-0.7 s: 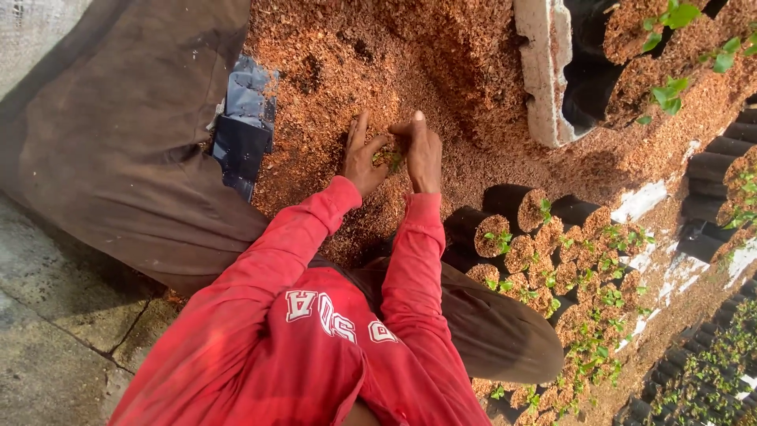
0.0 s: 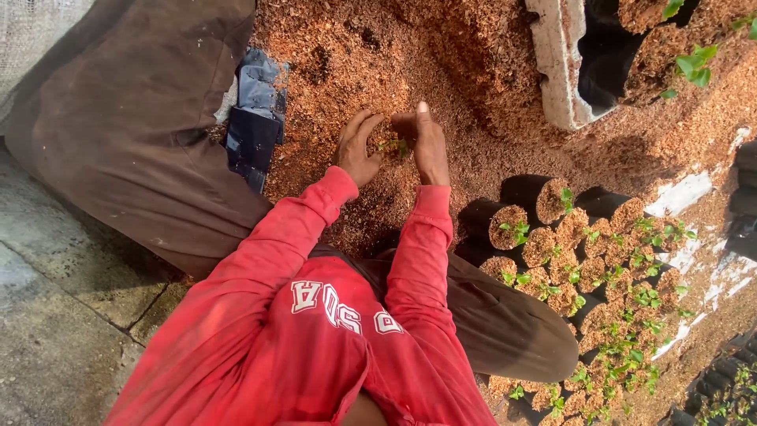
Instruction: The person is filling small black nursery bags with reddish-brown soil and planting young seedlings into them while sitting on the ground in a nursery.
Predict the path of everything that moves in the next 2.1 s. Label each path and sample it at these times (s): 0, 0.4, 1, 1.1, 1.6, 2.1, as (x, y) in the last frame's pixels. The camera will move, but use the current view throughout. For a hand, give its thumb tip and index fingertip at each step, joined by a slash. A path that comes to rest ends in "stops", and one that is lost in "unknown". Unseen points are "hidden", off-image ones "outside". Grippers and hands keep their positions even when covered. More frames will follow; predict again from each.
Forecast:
left hand: (376, 158)/(378, 116) (368, 152)/(376, 123) (369, 140)/(374, 121) (368, 143)/(368, 117) (371, 152)/(360, 118) (368, 146)/(362, 146)
right hand: (432, 105)/(399, 118) (412, 100)/(384, 112) (449, 127)/(420, 137) (460, 132)/(437, 134) (422, 158)/(417, 157) (411, 156)/(408, 163)

